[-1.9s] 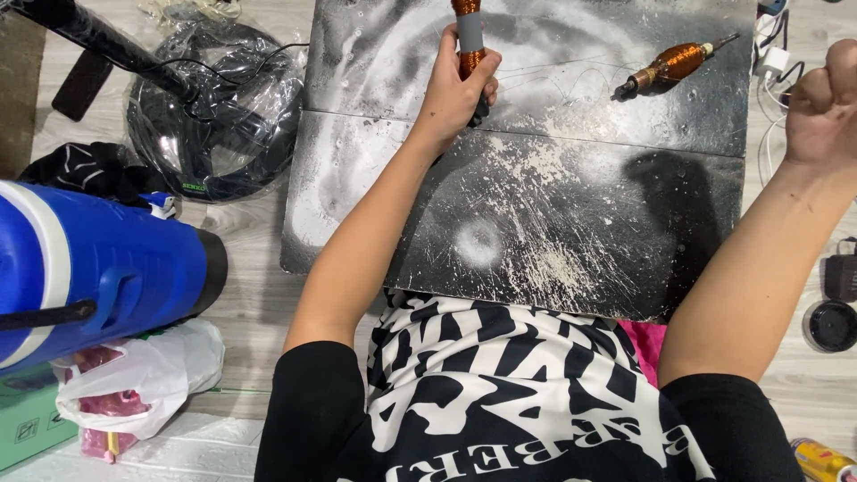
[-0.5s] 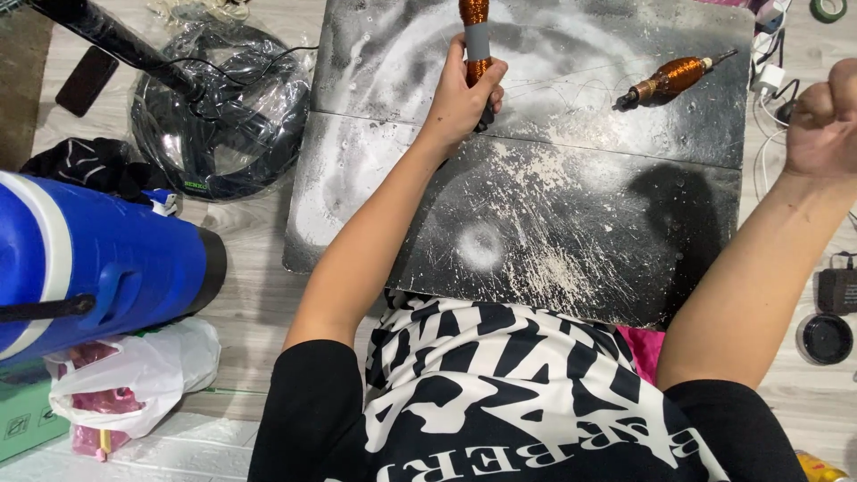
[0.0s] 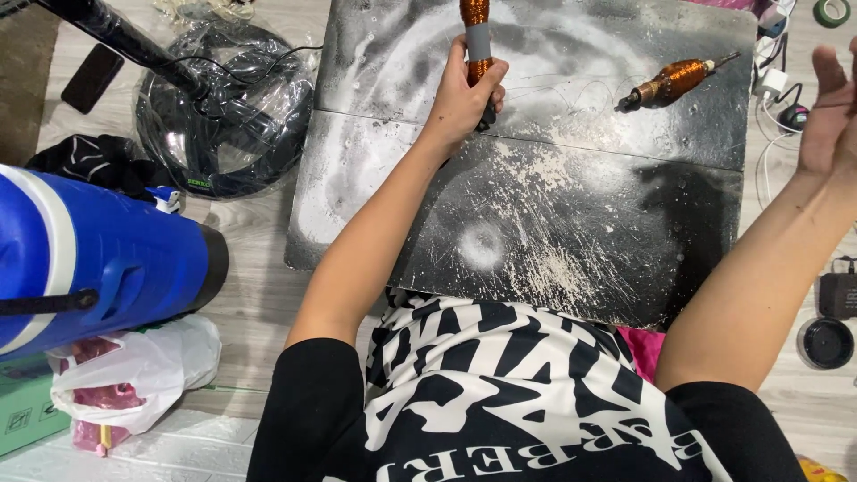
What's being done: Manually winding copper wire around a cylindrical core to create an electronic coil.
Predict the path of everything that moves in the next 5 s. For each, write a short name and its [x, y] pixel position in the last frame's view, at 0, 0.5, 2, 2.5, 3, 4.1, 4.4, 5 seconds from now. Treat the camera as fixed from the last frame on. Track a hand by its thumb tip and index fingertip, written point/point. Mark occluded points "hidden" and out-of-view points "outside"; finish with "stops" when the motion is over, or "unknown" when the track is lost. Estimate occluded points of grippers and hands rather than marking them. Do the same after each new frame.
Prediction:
grey tube wound with copper wire: [478, 48] [479, 48] [474, 46] [408, 6] [333, 53] [508, 77] [529, 79] [522, 97]
left hand: [506, 67]/[488, 39] [506, 66]/[489, 38] [500, 59]/[483, 29] [438, 22]/outside [362, 77]/[349, 38] [527, 113]/[523, 53] [548, 131]/[555, 65] [542, 140]/[540, 90]

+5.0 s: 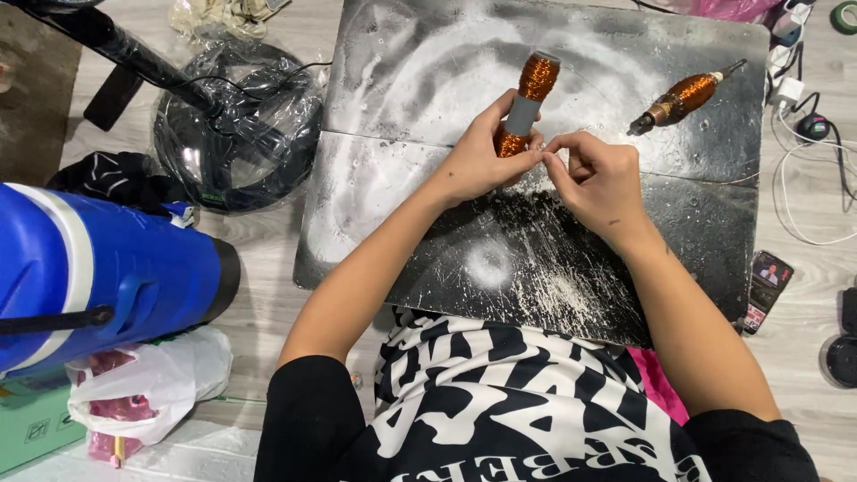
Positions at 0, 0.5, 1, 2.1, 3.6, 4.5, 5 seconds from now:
grey tube wound with copper wire: [522, 116] [514, 119] [512, 123] [517, 132] [519, 129] [525, 136] [530, 148]
left hand: [543, 158]/[541, 109] [536, 150]/[533, 112] [531, 155]/[539, 98] [539, 157]/[545, 106] [534, 158]/[541, 110] [537, 179]/[551, 117] [536, 191]/[555, 144]
right hand: [549, 157]/[552, 153] [554, 159]/[555, 152] [561, 162]/[562, 157] [560, 159]/[556, 149] [544, 167]/[547, 156] [551, 185]/[552, 165] [553, 205]/[557, 179]

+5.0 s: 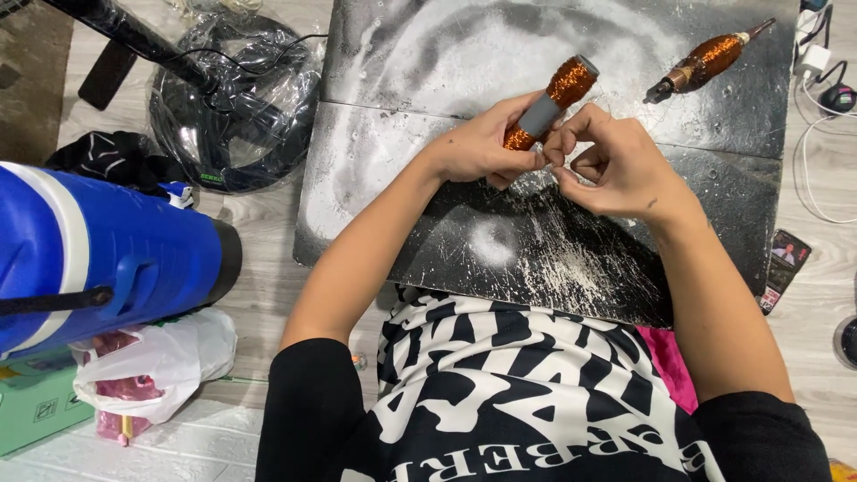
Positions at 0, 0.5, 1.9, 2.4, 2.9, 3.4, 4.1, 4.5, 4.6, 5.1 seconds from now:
grey tube wound with copper wire: [538, 118] [538, 118] [529, 102] [529, 101] [524, 97] [521, 95] [512, 88] [450, 40] [443, 36] [456, 46]
left hand: [544, 165]/[566, 113] [542, 164]/[566, 119] [539, 148]/[550, 109] [537, 149]/[550, 108] [533, 145]/[545, 106] [537, 142]/[542, 101] [524, 133]/[532, 94] [476, 81]/[472, 40] [467, 75]/[462, 35] [480, 86]/[475, 49]
right hand: [563, 180]/[568, 151] [566, 184]/[561, 152] [551, 160]/[558, 137] [551, 164]/[560, 136] [544, 149]/[546, 130] [550, 158]/[544, 134] [551, 152]/[545, 132] [569, 138]/[568, 117] [577, 134]/[577, 110] [571, 133]/[567, 96]

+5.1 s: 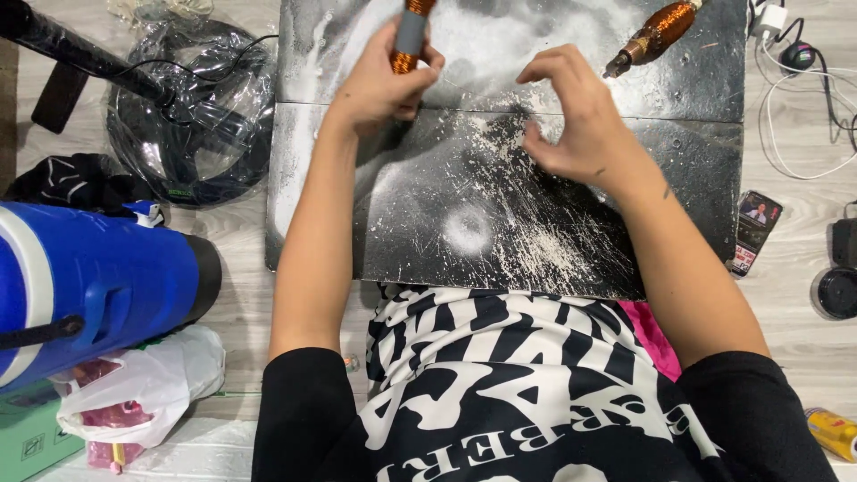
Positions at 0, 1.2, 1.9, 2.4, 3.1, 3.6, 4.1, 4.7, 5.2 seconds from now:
grey tube wound with copper wire: [410, 37] [480, 75] [477, 74] [479, 75] [486, 86] [486, 90] [484, 78] [467, 54] [469, 57]
left hand: [437, 77]/[429, 39] [490, 121]/[498, 83] [496, 114]/[494, 84] [496, 120]/[497, 82] [489, 131]/[511, 88] [491, 137]/[510, 99] [497, 123]/[502, 88] [478, 70]/[493, 57] [479, 58]/[493, 43]
right hand: [531, 116]/[522, 79] [509, 127]/[503, 105] [505, 122]/[499, 108] [507, 125]/[497, 107] [508, 141]/[499, 126] [514, 149]/[507, 122] [510, 132]/[508, 117] [524, 110]/[511, 97] [524, 97]/[529, 92]

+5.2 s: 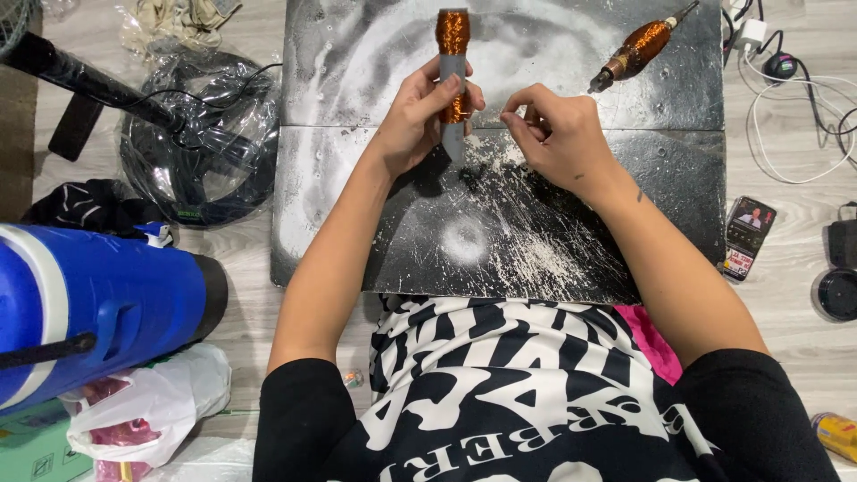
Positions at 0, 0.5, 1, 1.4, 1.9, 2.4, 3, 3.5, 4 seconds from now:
grey tube wound with copper wire: [453, 83] [474, 99] [509, 64] [488, 64] [495, 71] [477, 74] [474, 61] [483, 70] [473, 69]
left hand: [461, 83]/[474, 70] [482, 114]/[493, 88] [520, 88]/[520, 48] [503, 83]/[503, 57] [496, 94]/[501, 55] [490, 96]/[492, 63] [487, 86]/[484, 52] [477, 85]/[483, 49] [486, 90]/[489, 55]
right hand: [506, 117]/[509, 112] [507, 113]/[507, 109] [496, 123]/[483, 133] [536, 94]/[524, 103] [499, 131]/[484, 134] [542, 88]/[530, 93] [511, 128]/[496, 130] [507, 126]/[495, 126] [530, 104]/[514, 100]

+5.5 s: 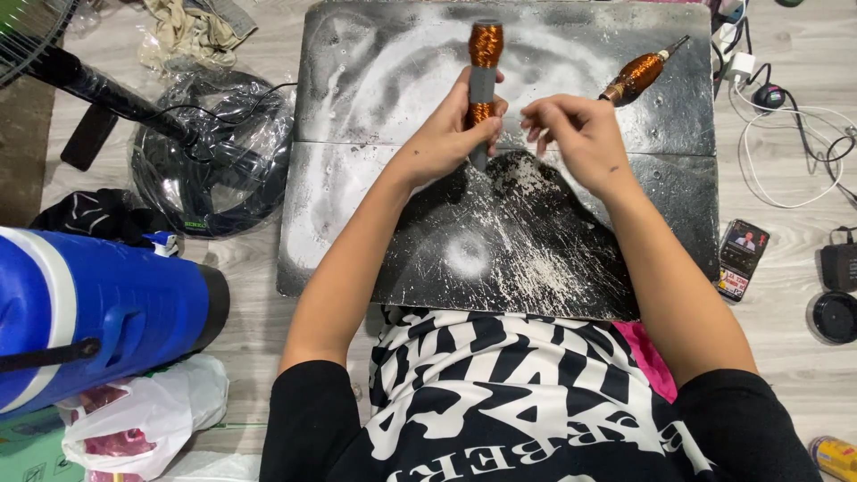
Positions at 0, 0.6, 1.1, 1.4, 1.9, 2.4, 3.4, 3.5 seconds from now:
grey tube wound with copper wire: [482, 91] [414, 50] [416, 58] [424, 64] [423, 66] [436, 68] [470, 78] [470, 78]
left hand: [501, 122]/[504, 67] [445, 75]/[434, 28] [436, 95]/[434, 45] [439, 98]/[435, 54] [437, 101]/[430, 58] [459, 101]/[460, 59] [476, 90]/[488, 61] [477, 90]/[488, 62]
right hand: [539, 109]/[523, 114] [587, 83]/[566, 70] [544, 420]/[534, 403] [527, 435]/[574, 459] [633, 375]/[641, 369] [534, 243]/[509, 231] [501, 114]/[501, 115] [502, 111]/[503, 111]

